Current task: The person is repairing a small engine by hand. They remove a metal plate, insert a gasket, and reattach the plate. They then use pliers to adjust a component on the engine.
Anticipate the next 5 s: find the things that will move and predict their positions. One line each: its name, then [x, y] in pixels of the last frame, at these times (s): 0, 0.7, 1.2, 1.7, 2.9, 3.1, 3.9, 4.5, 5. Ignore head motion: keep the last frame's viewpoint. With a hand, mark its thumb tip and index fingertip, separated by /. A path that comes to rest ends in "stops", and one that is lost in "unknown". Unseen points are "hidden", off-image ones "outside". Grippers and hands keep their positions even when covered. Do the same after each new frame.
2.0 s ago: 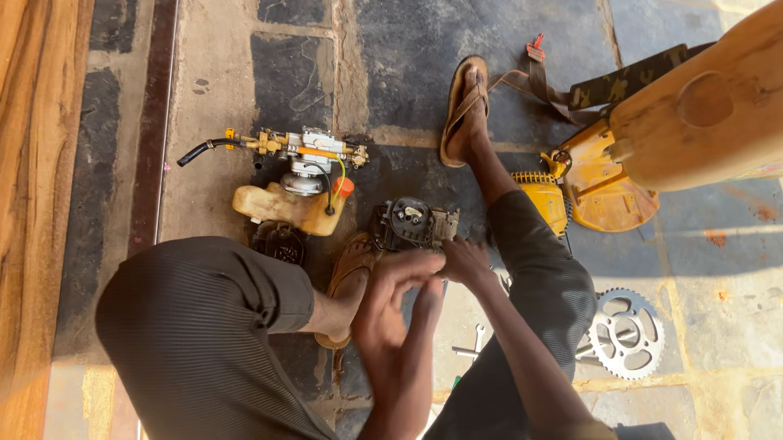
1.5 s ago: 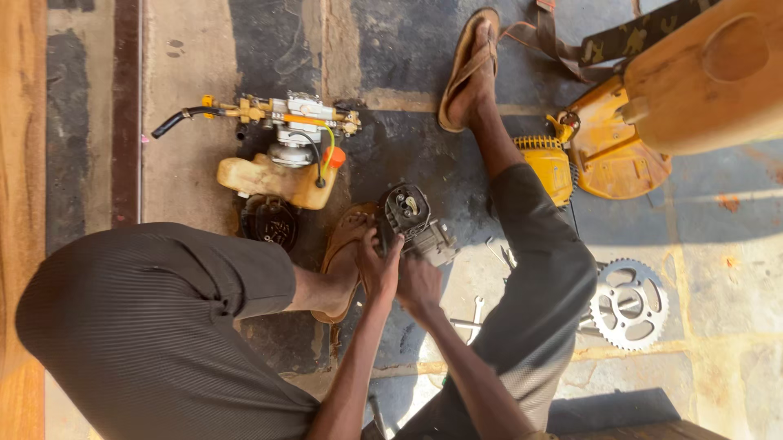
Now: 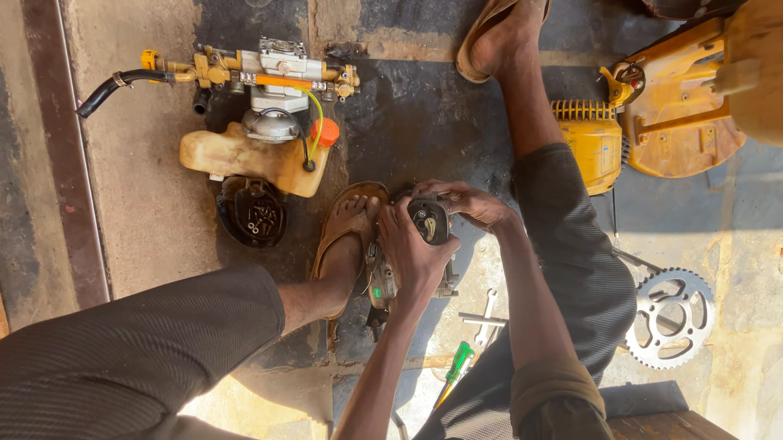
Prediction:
small engine block: [410, 263] [409, 261] [410, 260] [419, 246] [419, 227] [421, 226] [429, 234] stops
round black cover: [428, 221] [423, 224] [374, 212] [381, 245] [399, 241] [400, 241] [409, 250] stops
small metal plate: hidden hidden [421, 219] [449, 213] [437, 199] [441, 196] [440, 206] hidden hidden
left hand: [452, 240]/[409, 198] [447, 243]/[402, 204] [404, 222]/[353, 180] [403, 248]/[363, 220] [427, 244]/[389, 221] [428, 243]/[389, 220] [436, 257]/[401, 228] [436, 258]/[401, 229] [438, 264]/[405, 228]
right hand: [436, 215]/[416, 197] [429, 216]/[416, 200] [425, 208]/[410, 203] [433, 219]/[434, 208] [435, 213]/[447, 211] [439, 207]/[448, 211] [456, 188]/[464, 194] [445, 187]/[457, 197] [443, 189]/[458, 203]

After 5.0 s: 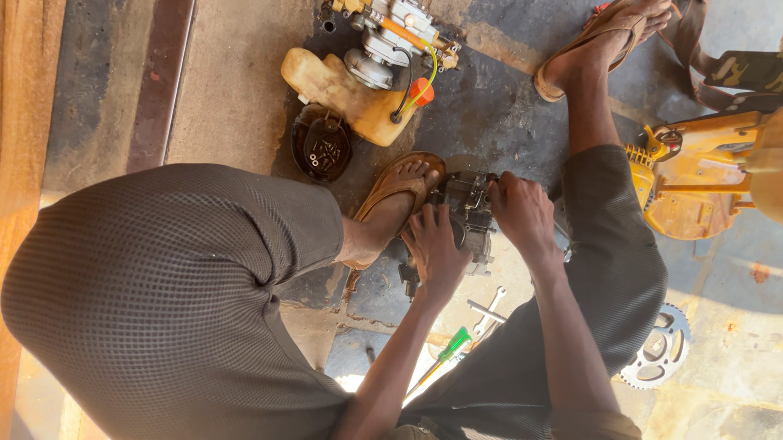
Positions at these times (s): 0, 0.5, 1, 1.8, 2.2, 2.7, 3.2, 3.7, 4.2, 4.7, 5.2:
right hand: [495, 182]/[502, 198] [491, 202]/[490, 205] [491, 200]/[491, 210] [486, 194]/[489, 203] [490, 199]/[490, 207] [493, 203]/[490, 214] [490, 202]/[498, 210] [486, 202]/[487, 215] [513, 191]/[506, 207] [485, 204]/[487, 217] [493, 185]/[504, 196]

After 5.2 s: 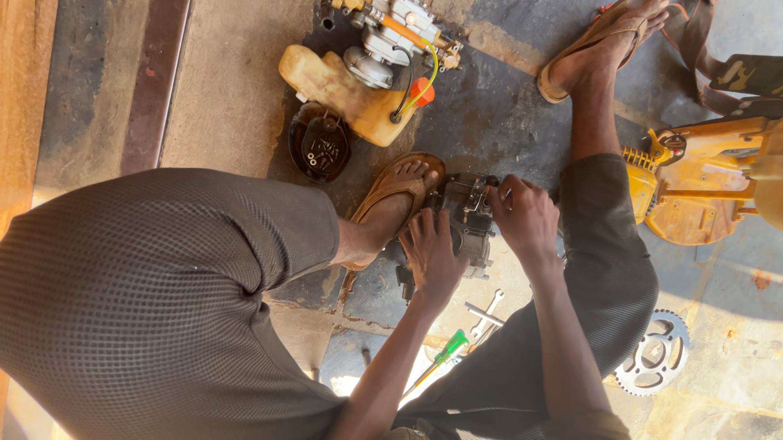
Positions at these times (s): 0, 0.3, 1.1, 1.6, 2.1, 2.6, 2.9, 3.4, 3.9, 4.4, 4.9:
right hand: [495, 186]/[506, 197] [486, 188]/[497, 199] [494, 189]/[492, 203] [496, 192]/[492, 201] [490, 199]/[490, 192] [492, 191]/[489, 191] [497, 196]/[491, 197] [487, 197]/[495, 198] [485, 195]/[497, 184] [484, 194]/[493, 190] [478, 189]/[490, 180]

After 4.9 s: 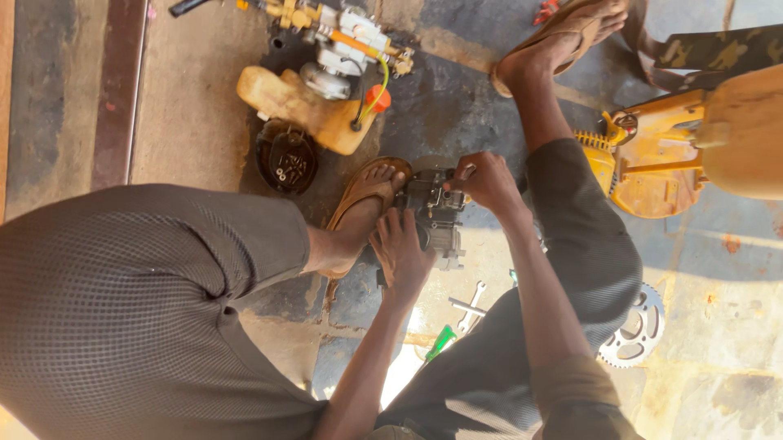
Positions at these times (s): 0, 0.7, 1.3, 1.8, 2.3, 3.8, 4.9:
small engine block: [431, 220] [370, 216] [378, 210] [404, 221] [422, 226] [428, 225] [431, 228]
round black cover: [412, 233] [358, 226] [354, 222] [367, 229] [384, 228] [393, 218] [400, 208]
left hand: [429, 248]/[407, 211] [386, 237]/[344, 209] [376, 237]/[346, 202] [386, 241]/[358, 206] [398, 244]/[377, 206] [403, 243]/[389, 191] [397, 235]/[403, 181]
right hand: [447, 185]/[458, 176] [517, 365]/[523, 362] [449, 334]/[454, 328] [494, 295]/[537, 267] outside unknown

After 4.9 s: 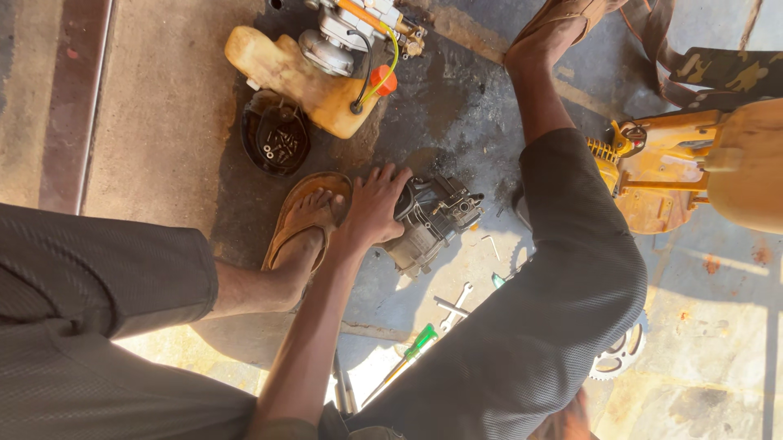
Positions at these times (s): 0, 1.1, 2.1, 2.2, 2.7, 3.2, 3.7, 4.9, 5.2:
small engine block: [428, 222] [407, 238] [399, 243] [399, 242] [399, 239] [400, 238] stops
round black cover: [399, 199] [442, 187] [440, 199] [440, 200] [443, 199] [446, 198] stops
metal pliers: hidden [464, 362] [461, 352] [464, 349] [475, 337] [481, 334] [485, 338] [488, 330] [483, 321]
left hand: [392, 226]/[404, 170] [421, 223]/[462, 236] [419, 240]/[472, 240] [420, 238]/[473, 239] [423, 235]/[476, 238] [427, 241]/[478, 239] [426, 244]/[479, 236] [434, 240]/[478, 235] [439, 247]/[481, 236]
right hand: [548, 28]/outside [468, 422]/[454, 352] [488, 384]/[465, 361] [491, 378]/[470, 363] [494, 363]/[488, 371] [513, 364]/[496, 350] [504, 354]/[500, 353] [506, 352]/[503, 355] [509, 279]/[509, 275]

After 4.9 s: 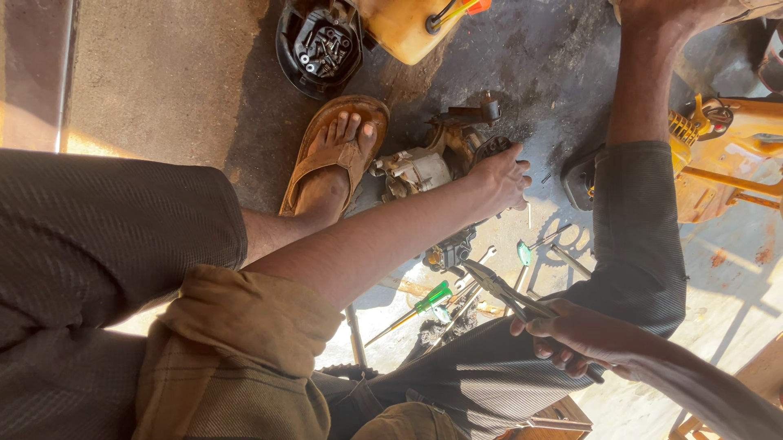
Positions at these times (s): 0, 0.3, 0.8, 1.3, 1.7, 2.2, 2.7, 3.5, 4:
round black cover: [495, 152] [498, 151] [500, 152] [501, 150] [499, 147] [497, 144] [501, 149] [529, 136] [381, 175]
metal pliers: [514, 302] [513, 293] [512, 293] [514, 292] [553, 323] [514, 313] [516, 307] [512, 296] [506, 295]
left hand: [470, 195]/[517, 197] [474, 204]/[520, 200] [471, 205]/[518, 198] [475, 209]/[518, 200] [472, 200]/[524, 196] [469, 199]/[520, 193] [475, 202]/[522, 195] [512, 191]/[537, 177] [400, 232]/[395, 174]
right hand: [532, 328]/[523, 327] [554, 258]/[551, 251] [579, 189]/[586, 168] [556, 325]/[561, 312] [599, 384]/[584, 323] [536, 335]/[522, 315] [535, 310]/[527, 294] outside [521, 268]/[518, 285]

